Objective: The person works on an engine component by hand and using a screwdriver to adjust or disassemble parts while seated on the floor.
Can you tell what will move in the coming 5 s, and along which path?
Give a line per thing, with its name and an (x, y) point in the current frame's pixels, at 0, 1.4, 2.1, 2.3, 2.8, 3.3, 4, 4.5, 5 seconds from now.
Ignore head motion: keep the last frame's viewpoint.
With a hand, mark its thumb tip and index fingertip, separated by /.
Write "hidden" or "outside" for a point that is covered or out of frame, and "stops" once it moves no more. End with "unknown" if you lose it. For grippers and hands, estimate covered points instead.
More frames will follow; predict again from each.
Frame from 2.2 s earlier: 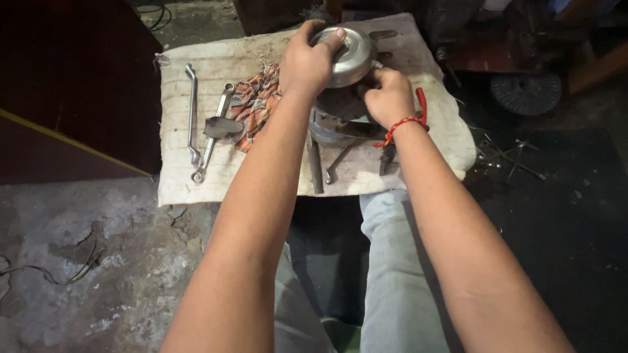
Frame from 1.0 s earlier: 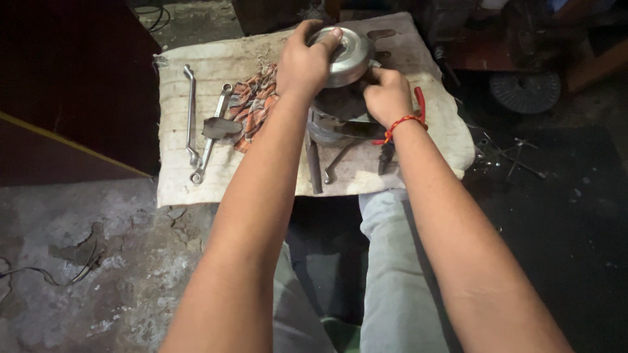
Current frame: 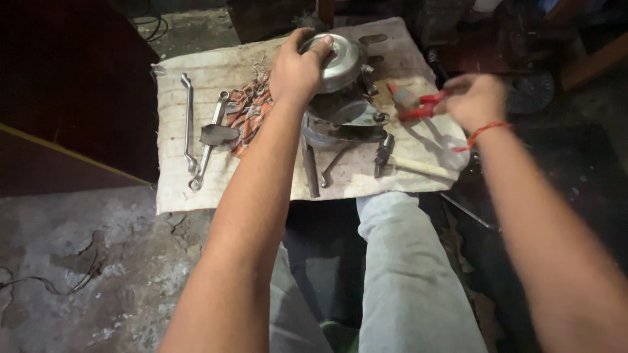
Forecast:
red-handled cutting pliers: (416, 106) (397, 122) (397, 127) stops
silver double-ended ring spanner: (341, 155) (341, 155) (341, 155) (335, 159) (419, 103) (401, 101) (405, 104) (406, 91) (400, 69)
right hand: (437, 110)/(445, 89) (394, 128)/(390, 108) (333, 179)/(320, 166) (326, 172)/(321, 165) (378, 93)/(376, 83) (358, 90)/(364, 92) (364, 96)/(372, 95) (356, 88)/(365, 85) (365, 83)/(364, 73)

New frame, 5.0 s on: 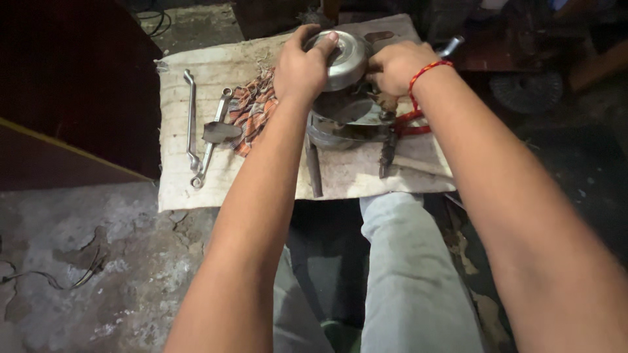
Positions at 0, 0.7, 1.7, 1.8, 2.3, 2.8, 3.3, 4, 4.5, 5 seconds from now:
red-handled cutting pliers: (409, 124) (409, 124) (409, 124) hidden hidden hidden (408, 123) (420, 129) (405, 84) (403, 89)
silver double-ended ring spanner: (412, 65) (430, 111) (362, 127) (361, 130) (355, 131) (332, 124) (322, 118) (324, 124) stops
left hand: (334, 38)/(316, 28) (332, 35)/(316, 26) (336, 59)/(332, 28) (333, 61)/(330, 38) (365, 127)/(340, 109) (322, 126)/(338, 94) (323, 126)/(337, 89) (313, 124)/(336, 92) stops
right hand: (372, 79)/(371, 69) (401, 78)/(402, 76) (360, 91)/(355, 99) (359, 92)/(355, 101) (357, 96)/(354, 102) (364, 91)/(366, 95) (422, 137)/(411, 105) (436, 143)/(422, 132) (431, 107)/(405, 86) (431, 105)/(418, 98)

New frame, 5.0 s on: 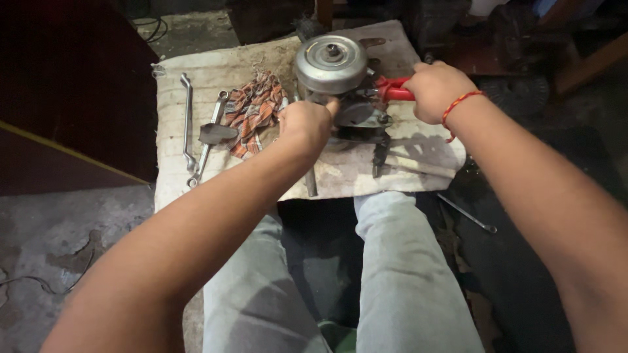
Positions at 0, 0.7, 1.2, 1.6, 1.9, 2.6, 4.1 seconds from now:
red-handled cutting pliers: (392, 89) (422, 88) (437, 94) (407, 94) (397, 100) (395, 107) (396, 91)
right hand: (423, 106)/(411, 99) (436, 116)/(422, 96) (404, 117)/(406, 89) (427, 108)/(417, 92) (421, 110)/(393, 91) (407, 138)/(399, 116) (431, 113)/(402, 93)

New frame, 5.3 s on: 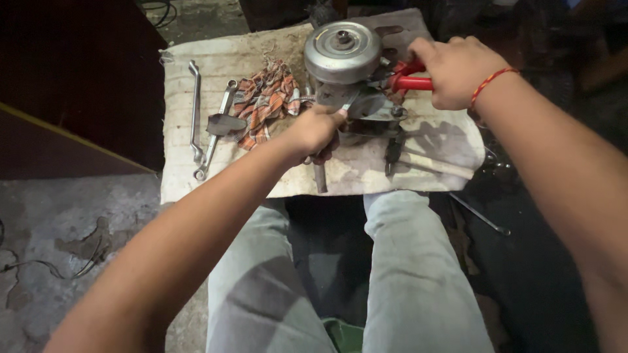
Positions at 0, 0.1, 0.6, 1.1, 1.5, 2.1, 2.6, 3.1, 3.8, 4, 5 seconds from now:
red-handled cutting pliers: (407, 77) (409, 76) (403, 78) (412, 88) (442, 102) (416, 120) stops
silver double-ended ring spanner: (339, 117) (341, 115) (344, 125) (350, 124) (351, 113) (411, 122) (420, 111) (416, 95) (428, 73) (419, 62) (387, 72)
left hand: (345, 113)/(345, 130) (344, 110)/(344, 130) (348, 118)/(349, 135) (354, 122)/(351, 140) (355, 109)/(358, 125) (414, 123)/(412, 102) (374, 11)/(367, 0) (380, 37)/(350, 13) (382, 64)/(345, 12) (382, 61)/(346, 11) (379, 60)/(345, 14)
right hand: (441, 90)/(421, 56) (444, 92)/(423, 51) (435, 92)/(422, 64) (437, 103)/(416, 61) (460, 105)/(453, 97) (414, 90)/(396, 101) (406, 93)/(399, 107) (386, 82)/(396, 98) (394, 72)/(393, 73) (392, 66)/(390, 62) (367, 87)/(364, 79)

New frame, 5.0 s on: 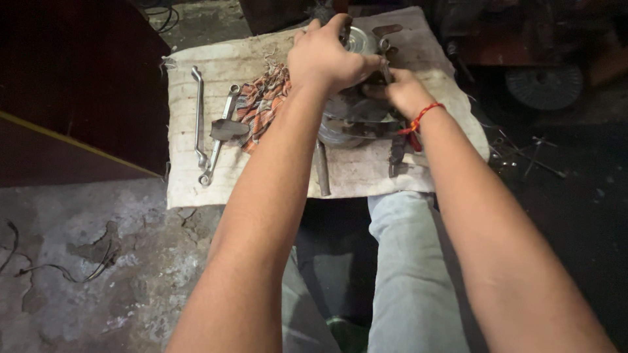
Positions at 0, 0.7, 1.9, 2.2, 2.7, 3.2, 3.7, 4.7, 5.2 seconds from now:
silver double-ended ring spanner: (387, 75) (380, 76) (379, 76) (381, 74) (382, 72) (378, 77) (377, 78) stops
left hand: (377, 64)/(342, 18) (376, 63)/(342, 19) (374, 60)/(343, 17) (372, 60)/(343, 16) (325, 30)/(300, 26) (319, 116)/(319, 112) (356, 123)/(365, 124) (377, 133)/(371, 126) (377, 134)/(369, 131)
right hand: (366, 90)/(364, 82) (376, 86)/(368, 84) (364, 84)/(364, 75) (363, 80)/(367, 75) (377, 83)/(374, 69) (362, 90)/(369, 79) (363, 89)/(366, 76) (365, 90)/(366, 78) (366, 90)/(370, 80)

